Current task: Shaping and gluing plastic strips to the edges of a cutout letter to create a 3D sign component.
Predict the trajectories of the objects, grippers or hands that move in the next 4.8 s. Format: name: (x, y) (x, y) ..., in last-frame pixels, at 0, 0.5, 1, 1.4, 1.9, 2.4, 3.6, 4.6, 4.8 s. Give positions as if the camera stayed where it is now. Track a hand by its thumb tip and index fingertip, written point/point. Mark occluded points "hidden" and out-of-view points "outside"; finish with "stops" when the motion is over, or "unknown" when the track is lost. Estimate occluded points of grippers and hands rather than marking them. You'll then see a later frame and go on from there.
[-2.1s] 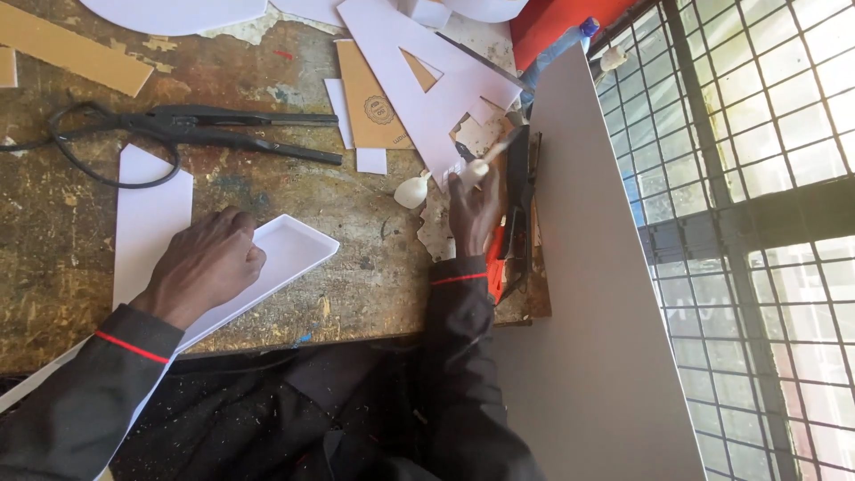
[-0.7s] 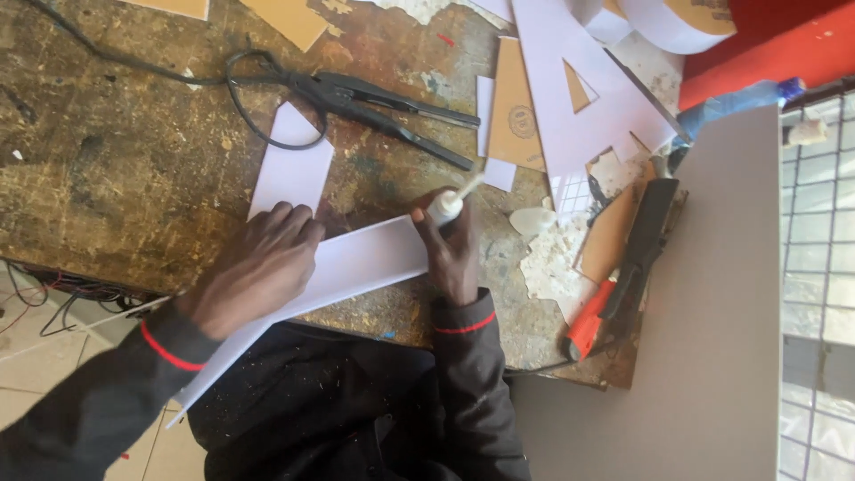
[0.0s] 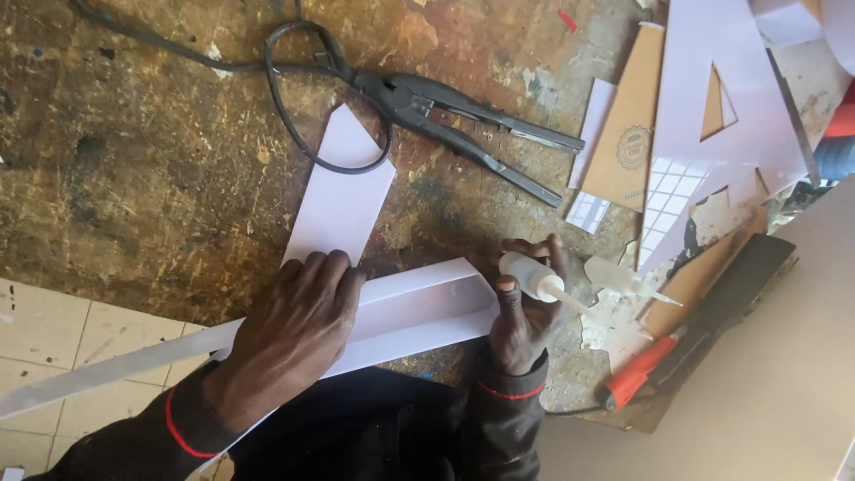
white glue bottle with long nozzle: (530, 277) (554, 363) (517, 380) (544, 396) (576, 386) (542, 361) (548, 404) (687, 312) (674, 309)
white Y-shaped letter with plastic edge strip: (350, 327) (348, 322) (349, 319) (347, 303) (349, 316) (348, 315) (351, 295) stops
left hand: (321, 298)/(345, 302) (338, 298)/(336, 292) (339, 299)/(342, 284) (327, 287)/(343, 273) (334, 298)/(340, 289) (337, 297)/(339, 289) (340, 284)/(345, 272) (338, 273)/(347, 253) (342, 277)/(350, 259)
right hand: (509, 284)/(553, 240) (530, 367)/(562, 342) (490, 373)/(521, 350) (517, 390)/(544, 371) (557, 380)/(584, 357) (526, 362)/(552, 335) (525, 405)/(547, 375) (661, 305)/(677, 302) (643, 304)/(671, 296)

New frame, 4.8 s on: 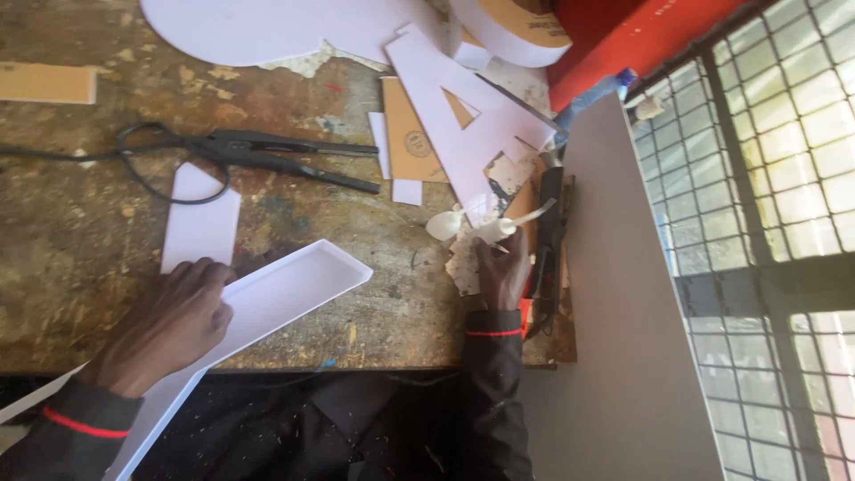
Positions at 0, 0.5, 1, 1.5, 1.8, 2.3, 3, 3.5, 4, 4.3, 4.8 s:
white Y-shaped letter with plastic edge strip: (230, 318) (231, 316) (230, 318) (219, 323) (202, 318) (203, 313) (208, 309) stops
left hand: (219, 303)/(226, 289) (219, 305)/(224, 293) (219, 305)/(226, 290) (207, 307)/(229, 293) (204, 314)/(190, 311) (191, 315)/(196, 308) (191, 311)/(196, 304) (192, 311)/(195, 308) (195, 303)/(195, 307) (190, 299)/(193, 305) (195, 313)/(198, 307)
right hand: (478, 242)/(493, 228) (343, 285)/(347, 257) (345, 299)/(345, 272) (296, 257)/(296, 255) (293, 253)/(298, 261) (292, 249)/(296, 259) (297, 254)/(283, 250) (293, 249)/(286, 248) (293, 249)/(290, 251) (295, 251)/(296, 246) (295, 252)/(297, 251)

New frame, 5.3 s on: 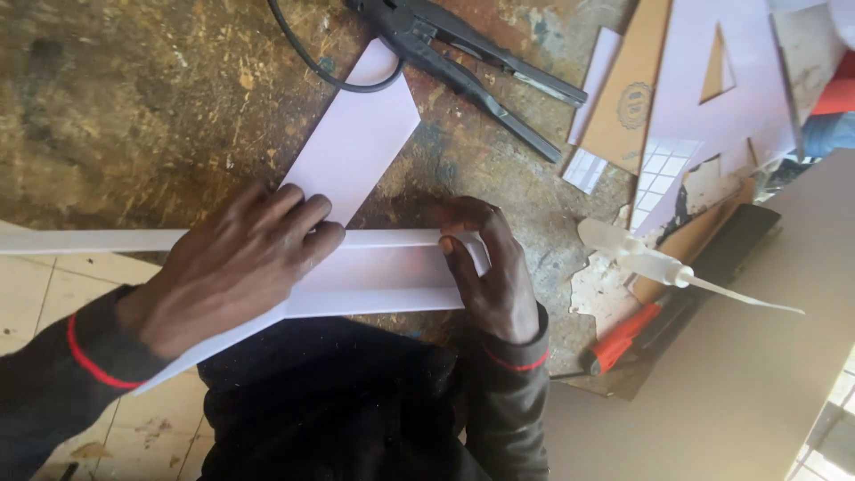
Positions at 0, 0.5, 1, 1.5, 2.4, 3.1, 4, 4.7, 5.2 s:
left hand: (288, 242)/(326, 228) (279, 223)/(321, 220) (299, 232)/(320, 224) (299, 229)/(323, 218) (281, 230)/(319, 226) (278, 228)/(319, 223) (286, 229)/(323, 220) stops
right hand: (447, 240)/(445, 213) (446, 242)/(444, 234) (441, 240)/(437, 230) (440, 238)/(435, 229) (439, 244)/(431, 237) stops

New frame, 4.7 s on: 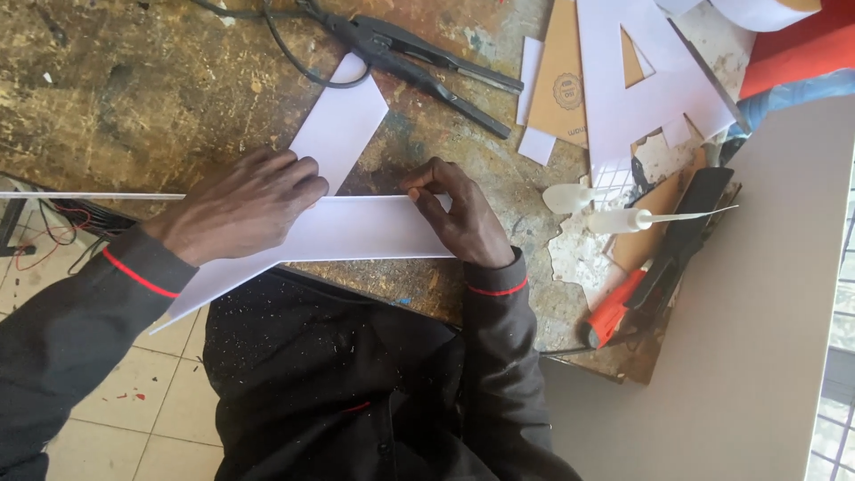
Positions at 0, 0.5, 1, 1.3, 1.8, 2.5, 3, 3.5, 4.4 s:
left hand: (281, 198)/(311, 201) (285, 194)/(313, 203) (283, 193)/(314, 199) (281, 194)/(315, 198) (283, 194)/(319, 195) (299, 199)/(324, 193) stops
right hand: (411, 191)/(404, 186) (408, 191)/(401, 185) (407, 190)/(403, 183) (410, 191)/(405, 185) (411, 190)/(404, 185) (345, 169)/(342, 185) (428, 166)/(419, 164) (367, 163)/(361, 167) (383, 190)/(375, 180)

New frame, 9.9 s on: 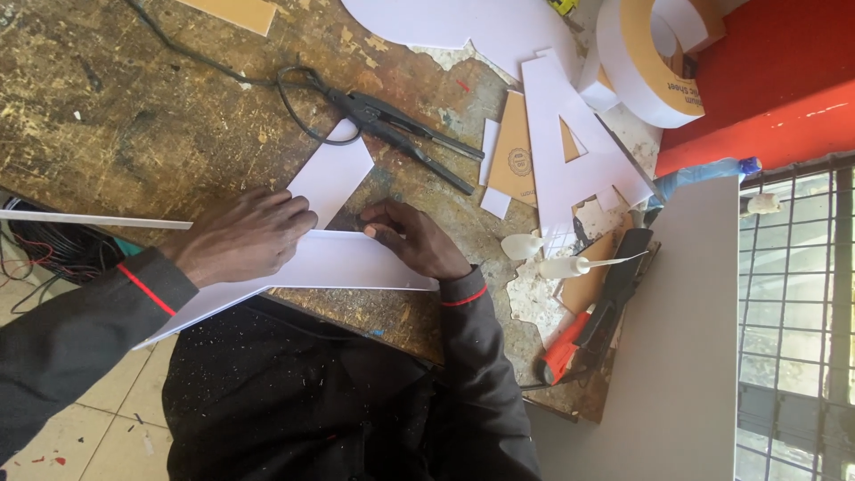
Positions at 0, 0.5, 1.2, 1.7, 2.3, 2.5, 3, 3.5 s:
left hand: (292, 236)/(304, 228) (292, 238)/(300, 235) (307, 243)/(298, 233) (307, 240)/(301, 233) (320, 239)/(296, 235) (330, 234)/(297, 237) (295, 239)/(297, 231) (294, 239)/(299, 233)

